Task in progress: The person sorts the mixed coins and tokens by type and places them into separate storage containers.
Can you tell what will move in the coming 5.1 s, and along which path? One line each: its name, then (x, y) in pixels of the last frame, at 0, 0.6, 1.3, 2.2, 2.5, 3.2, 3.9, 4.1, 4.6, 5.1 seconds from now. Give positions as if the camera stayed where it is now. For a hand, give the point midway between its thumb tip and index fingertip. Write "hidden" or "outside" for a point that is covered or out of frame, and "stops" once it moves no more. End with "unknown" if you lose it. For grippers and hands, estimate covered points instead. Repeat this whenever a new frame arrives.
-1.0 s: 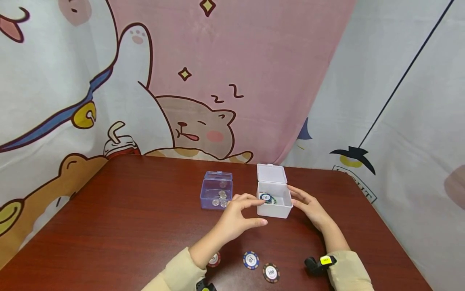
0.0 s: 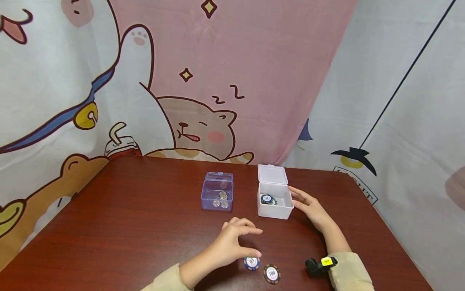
blue poker chip: (251, 262) (251, 262) (252, 261) (252, 262) (252, 264) (251, 266) (251, 266) (252, 262) (256, 249) (264, 232)
left hand: (268, 244) (261, 257) (261, 263) (261, 266) (261, 268) (260, 270) (259, 269) (260, 265) (266, 253) (273, 235)

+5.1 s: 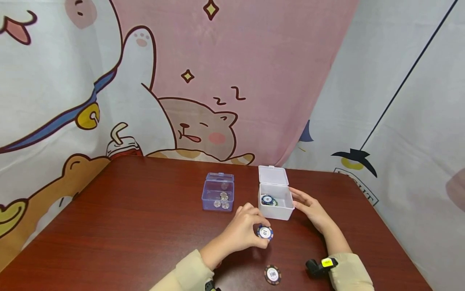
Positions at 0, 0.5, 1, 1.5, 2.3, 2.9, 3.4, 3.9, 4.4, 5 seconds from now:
blue poker chip: (265, 233) (269, 216) (270, 201) (271, 195) (265, 198) stops
left hand: (274, 235) (278, 219) (279, 203) (280, 196) (279, 193) (282, 201) (289, 228) (289, 256) (283, 273) (280, 278)

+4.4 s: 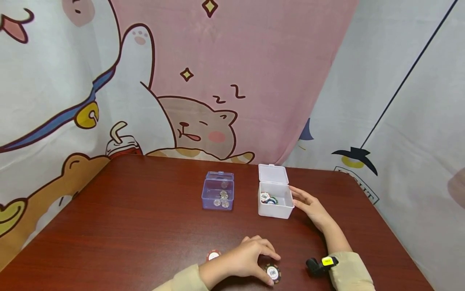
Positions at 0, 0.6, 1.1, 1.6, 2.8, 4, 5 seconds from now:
dark brown poker chip: (272, 273) (273, 273) (273, 274) (271, 254) (271, 205) (270, 191) (266, 198)
left hand: (283, 272) (280, 277) (280, 278) (280, 258) (279, 207) (277, 191) (274, 186)

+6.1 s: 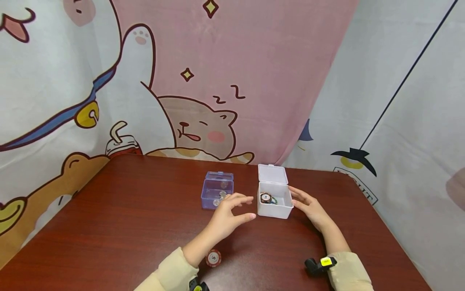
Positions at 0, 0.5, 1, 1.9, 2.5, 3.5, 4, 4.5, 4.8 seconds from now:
red poker chip: (213, 258) (213, 258) (213, 258) (213, 258) (215, 259) (244, 229) (257, 220) (263, 207) (265, 199)
left hand: (260, 208) (247, 221) (234, 241) (224, 264) (225, 264) (254, 232) (266, 222) (273, 209) (275, 201)

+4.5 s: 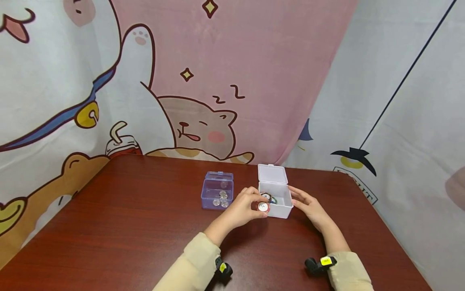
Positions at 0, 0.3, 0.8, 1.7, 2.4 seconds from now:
red poker chip: (263, 207) (264, 199) (268, 193) (263, 193) hidden
left hand: (273, 209) (275, 201) (278, 193) (275, 190) (276, 190)

